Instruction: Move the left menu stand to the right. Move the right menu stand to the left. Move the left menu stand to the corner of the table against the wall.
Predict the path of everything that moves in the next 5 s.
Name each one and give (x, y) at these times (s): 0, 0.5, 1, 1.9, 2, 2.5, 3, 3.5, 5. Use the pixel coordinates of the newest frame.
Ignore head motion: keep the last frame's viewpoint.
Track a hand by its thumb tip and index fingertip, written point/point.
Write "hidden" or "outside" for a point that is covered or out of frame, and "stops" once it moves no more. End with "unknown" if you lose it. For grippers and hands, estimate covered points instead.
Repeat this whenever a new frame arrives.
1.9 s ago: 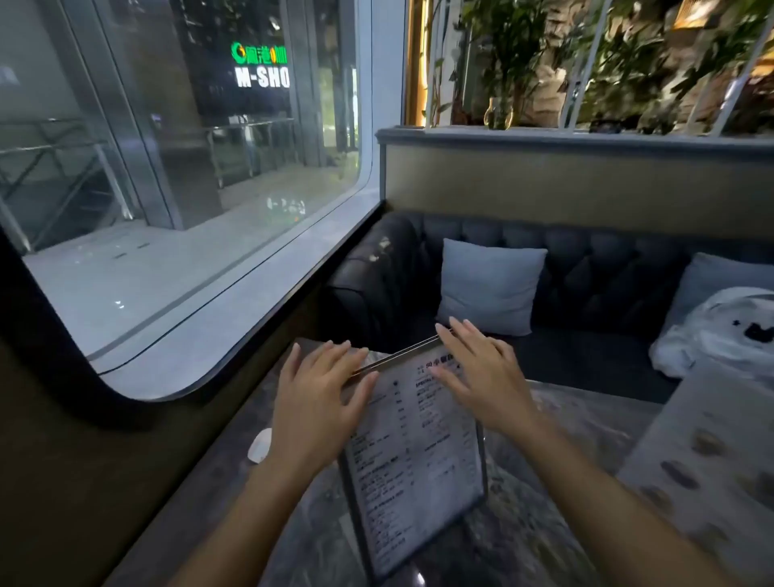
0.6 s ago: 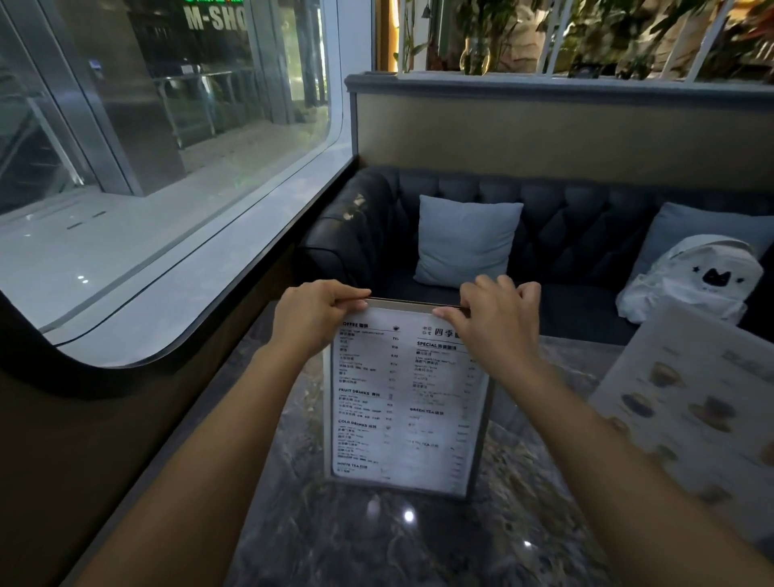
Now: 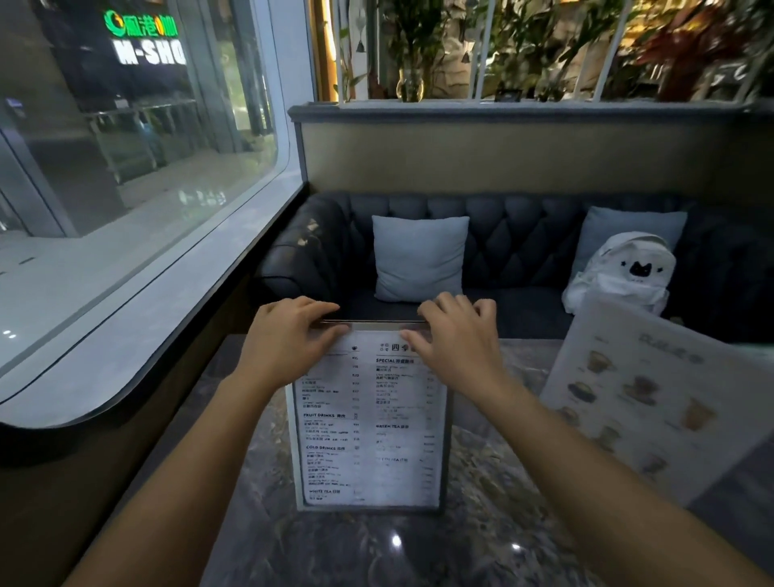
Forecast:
gray-framed text menu stand: (371, 421) (371, 414) (371, 414) (371, 414) (371, 414) (371, 414) (371, 414) (371, 414) (337, 423)
clear acrylic menu stand with drink pictures: (631, 405) (631, 405) (631, 405) (628, 420) (629, 424) (630, 434) stops
left hand: (345, 323)/(337, 304) (557, 315)/(557, 264) (608, 330)/(630, 298) (606, 317)/(635, 314) (608, 321)/(638, 317) (629, 336)/(637, 301) (488, 307)/(477, 273) (331, 326)/(317, 294) (259, 444)/(267, 425)
right hand: (404, 327)/(425, 315) (602, 327)/(620, 294) (738, 383)/(749, 353) (748, 343)/(736, 330) (742, 342)/(733, 329) (737, 349)/(746, 324) (538, 313)/(552, 280) (438, 335)/(452, 310) (415, 409)/(408, 407)

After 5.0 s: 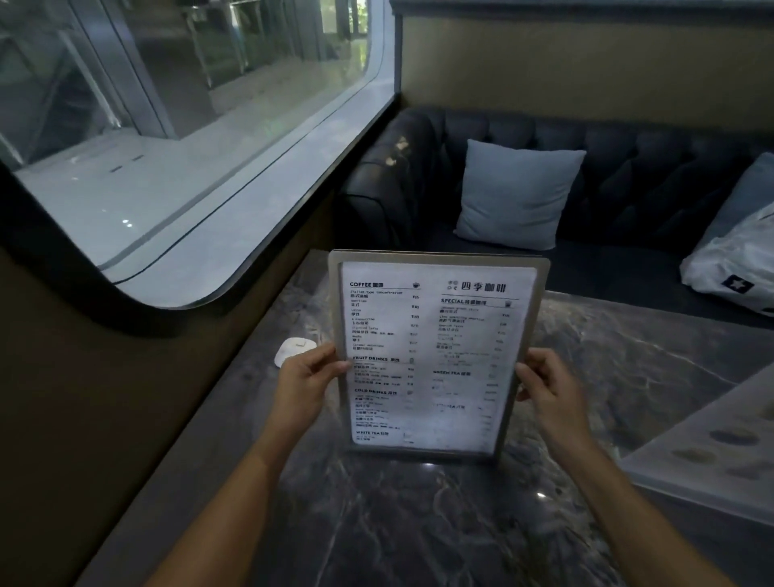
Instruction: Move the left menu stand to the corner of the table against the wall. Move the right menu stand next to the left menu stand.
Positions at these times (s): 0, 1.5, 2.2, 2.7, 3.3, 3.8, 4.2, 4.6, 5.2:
gray-framed text menu stand: (431, 361) (113, 539) (136, 523) (153, 508) (95, 494) (68, 485) (35, 507) stops
left hand: (347, 363)/(356, 346) outside outside outside outside outside outside (288, 494)/(266, 464) (561, 467)/(546, 425)
right hand: (513, 362)/(509, 359) (220, 410)/(207, 414) (240, 441)/(235, 447) (272, 462)/(276, 462) (223, 444)/(235, 447) (202, 442)/(217, 440) (263, 444)/(258, 420) (381, 444)/(378, 403) (696, 517)/(720, 483)

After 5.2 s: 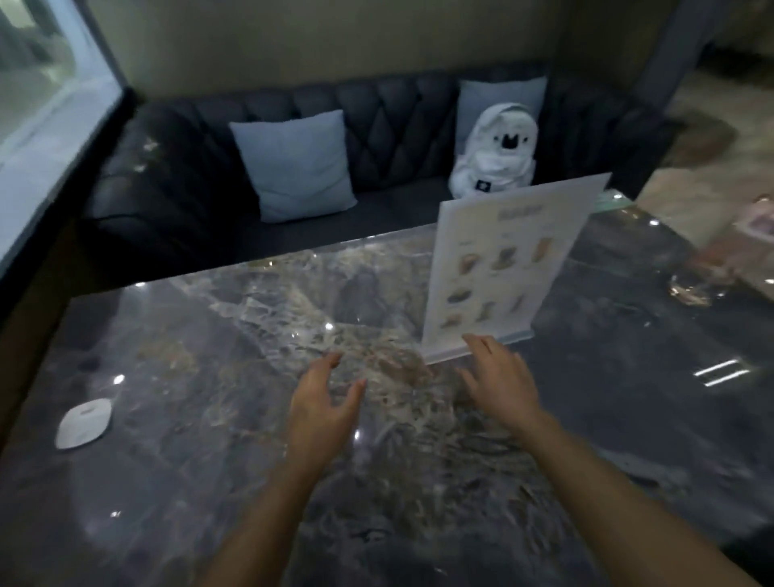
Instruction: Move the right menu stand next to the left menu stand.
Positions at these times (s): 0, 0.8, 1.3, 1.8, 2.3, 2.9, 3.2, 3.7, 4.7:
clear acrylic menu stand with drink pictures: (497, 274) (498, 272) (472, 271) (312, 283) (61, 364) outside outside outside outside
left hand: (360, 382)/(341, 356) (431, 295)/(429, 291) (401, 302)/(407, 310) (238, 340)/(253, 340) outside outside outside outside outside
right hand: (458, 363)/(465, 331) (538, 277)/(546, 265) (508, 264)/(518, 261) (354, 261)/(368, 256) (122, 314)/(154, 302) outside/(7, 350) outside outside outside

